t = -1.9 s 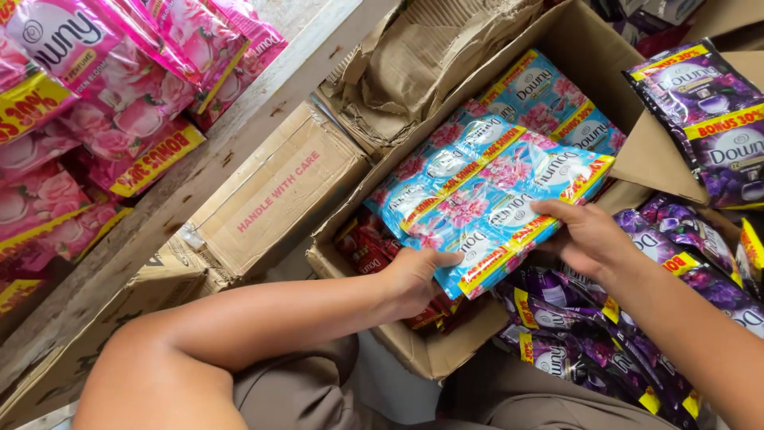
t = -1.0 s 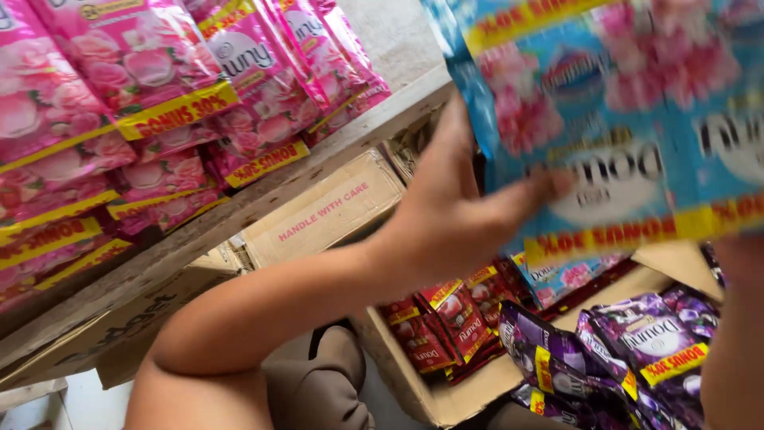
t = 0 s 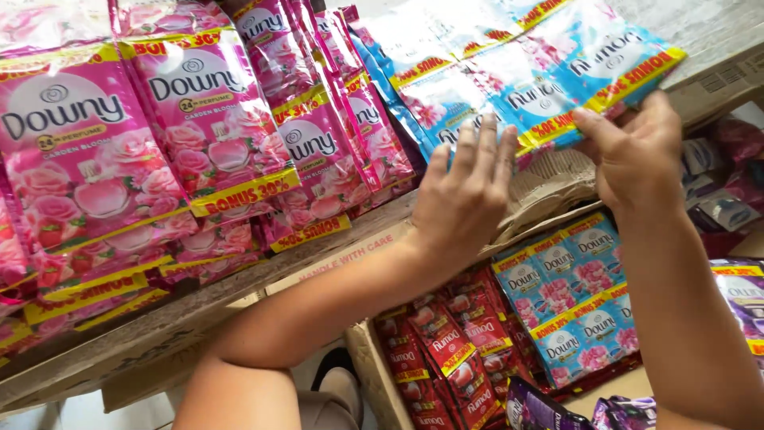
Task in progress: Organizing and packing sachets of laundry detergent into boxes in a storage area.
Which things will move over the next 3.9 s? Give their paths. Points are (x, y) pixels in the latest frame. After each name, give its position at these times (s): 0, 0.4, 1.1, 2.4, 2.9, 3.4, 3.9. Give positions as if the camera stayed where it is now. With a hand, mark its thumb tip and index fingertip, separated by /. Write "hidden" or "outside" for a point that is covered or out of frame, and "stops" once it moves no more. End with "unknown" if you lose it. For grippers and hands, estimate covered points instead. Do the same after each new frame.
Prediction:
blue Downy sachet stack: (513, 66) (502, 50) (398, 129) stops
blue Downy sachet stack: (571, 301) (571, 301) (571, 301) (617, 302) (610, 297) (603, 295) (588, 314)
left hand: (510, 175)/(511, 127) (476, 139)/(486, 102) (539, 181)/(552, 110) (610, 371)/(590, 370) (614, 351)/(600, 357) (607, 350)/(601, 346) (549, 340)/(548, 333)
right hand: (585, 108)/(613, 80) (559, 88)/(596, 68) (557, 145)/(579, 97) (633, 339)/(646, 320) (618, 323)/(647, 300) (618, 306)/(655, 294) (600, 313)/(614, 331)

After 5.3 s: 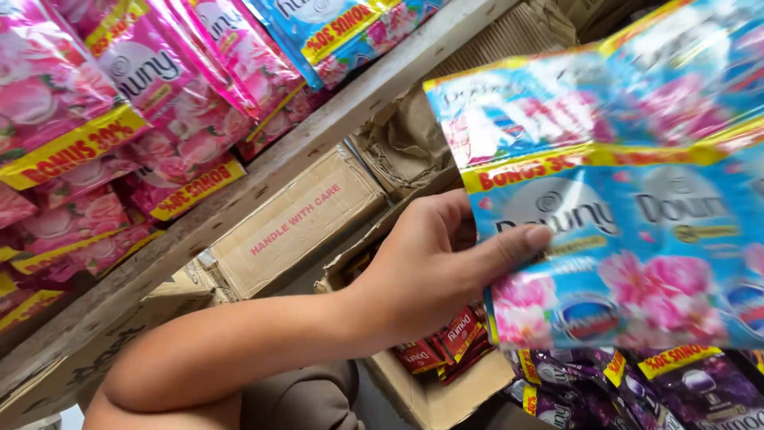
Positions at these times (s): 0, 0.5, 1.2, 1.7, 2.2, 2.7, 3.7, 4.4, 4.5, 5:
blue Downy sachet stack: (621, 191) (479, 30) outside outside (370, 4) stops
red Downy sachet strip: (460, 334) (460, 334) (460, 334) (460, 334) (460, 334) (460, 334) (448, 342) (536, 198) (550, 185) (589, 187)
left hand: (535, 234)/(552, 220) (366, 82)/(369, 64) (358, 114)/(375, 49) (365, 103)/(380, 26) (445, 110)/(438, 13) (515, 266)/(504, 195) (434, 313)/(417, 293) (505, 233)/(507, 186) (498, 263)/(502, 215) (507, 284)/(522, 265)

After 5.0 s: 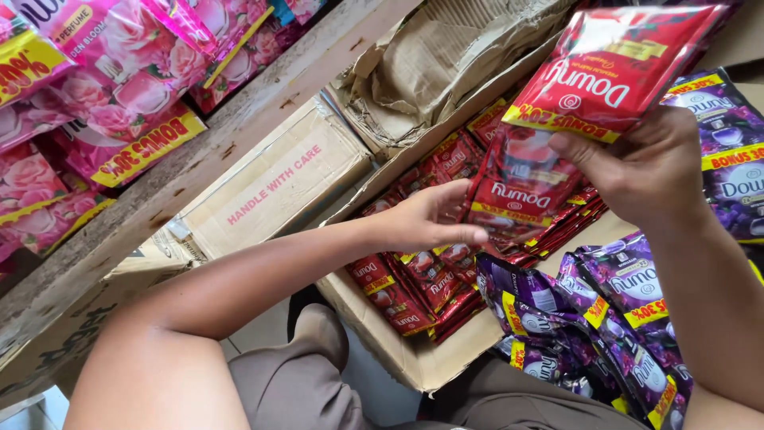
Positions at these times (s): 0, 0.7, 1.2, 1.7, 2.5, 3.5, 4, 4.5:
red Downy sachet strip: (573, 113) (484, 192) (454, 181) (461, 4) outside outside outside outside
left hand: (481, 222)/(498, 201) (448, 143)/(480, 161) (432, 120)/(475, 129) (432, 97)/(419, 36) outside unknown
right hand: (560, 138)/(564, 123) (505, 184)/(488, 147) (505, 181)/(472, 141) (449, 161)/(515, 89) outside outside outside outside

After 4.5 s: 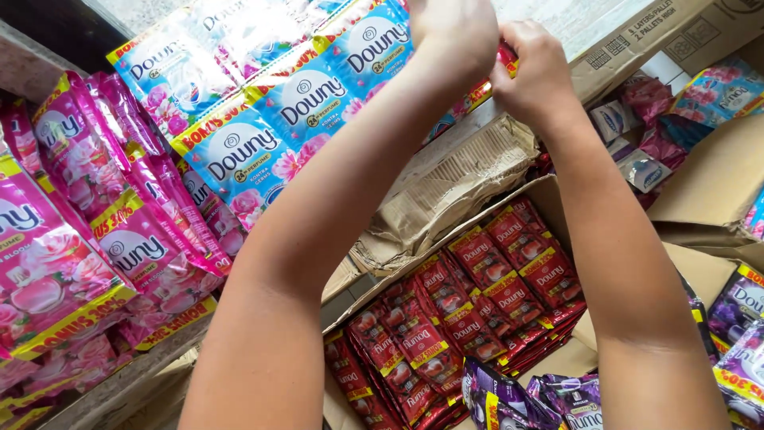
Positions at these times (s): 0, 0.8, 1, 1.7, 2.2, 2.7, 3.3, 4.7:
pile of purple Downy sachets: (537, 400) outside outside outside outside outside outside outside
cardboard box of red sachets: (460, 317) (460, 317) (460, 317) (460, 317) (476, 287) (495, 294) (473, 291) (473, 291)
left hand: (471, 40)/(475, 29) (585, 413)/(549, 398) (586, 417)/(556, 396) (593, 418)/(559, 399) (584, 401)/(587, 365) (570, 379)/(580, 352) outside/(567, 421) outside
right hand: (493, 59)/(494, 38) (585, 366)/(598, 371) (583, 359)/(597, 365) (597, 371)/(599, 362) (635, 399)/(646, 406) (629, 417)/(623, 403) (615, 419)/(620, 400) outside/(608, 415)

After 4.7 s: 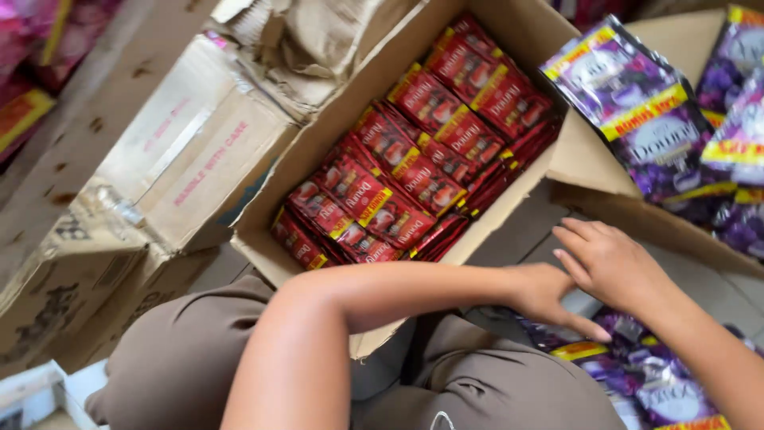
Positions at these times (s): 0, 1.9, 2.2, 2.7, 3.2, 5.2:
pile of purple Downy sachets: (633, 370) (594, 261) (535, 187) stops
cardboard box of red sachets: (412, 161) (412, 161) (412, 161) (412, 161) (412, 161) (567, 115)
cardboard box of purple sachets: (674, 131) (674, 131) (686, 103) (715, 157) (746, 158) hidden
left hand: (593, 341)/(587, 294) (502, 211)/(505, 201) (599, 163)/(579, 166) (672, 226)/(676, 215) (582, 191)/(555, 192) outside
right hand: (561, 256)/(560, 230) (607, 275)/(584, 251) (561, 197)/(559, 181) (569, 295)/(571, 275) (599, 239)/(579, 220) (753, 170)/outside

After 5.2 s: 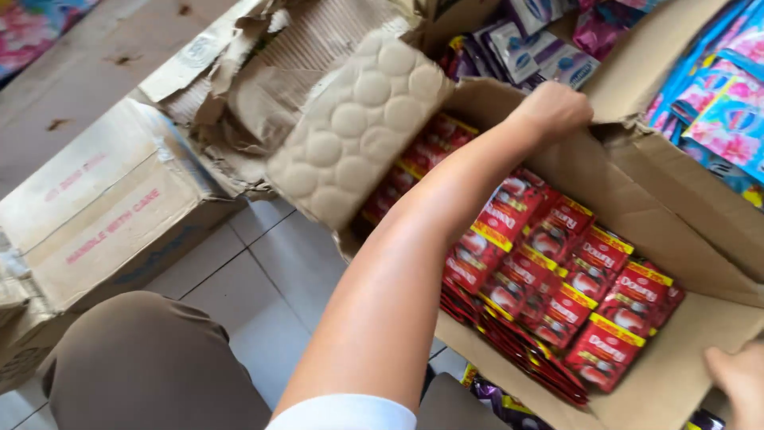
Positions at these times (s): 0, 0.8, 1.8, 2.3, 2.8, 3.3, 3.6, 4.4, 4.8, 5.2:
red Downy sachet bundle: hidden (411, 180) (451, 225) (431, 225) (442, 214) (413, 228) outside outside outside outside
cardboard box of red sachets: (549, 263) (513, 267) stops
left hand: (568, 116)/(562, 122) (397, 222)/(384, 203) (447, 245)/(430, 251) (417, 209)/(404, 233) (400, 211)/(412, 243) (411, 215)/(426, 197) (117, 14)/outside (148, 17)/outside outside outside
right hand: (723, 345)/(737, 355) (412, 230)/(412, 213) (448, 253)/(450, 247) (432, 245)/(439, 189) (463, 241)/(454, 199) (444, 326)/(408, 263) (284, 179)/(206, 110) outside outside outside

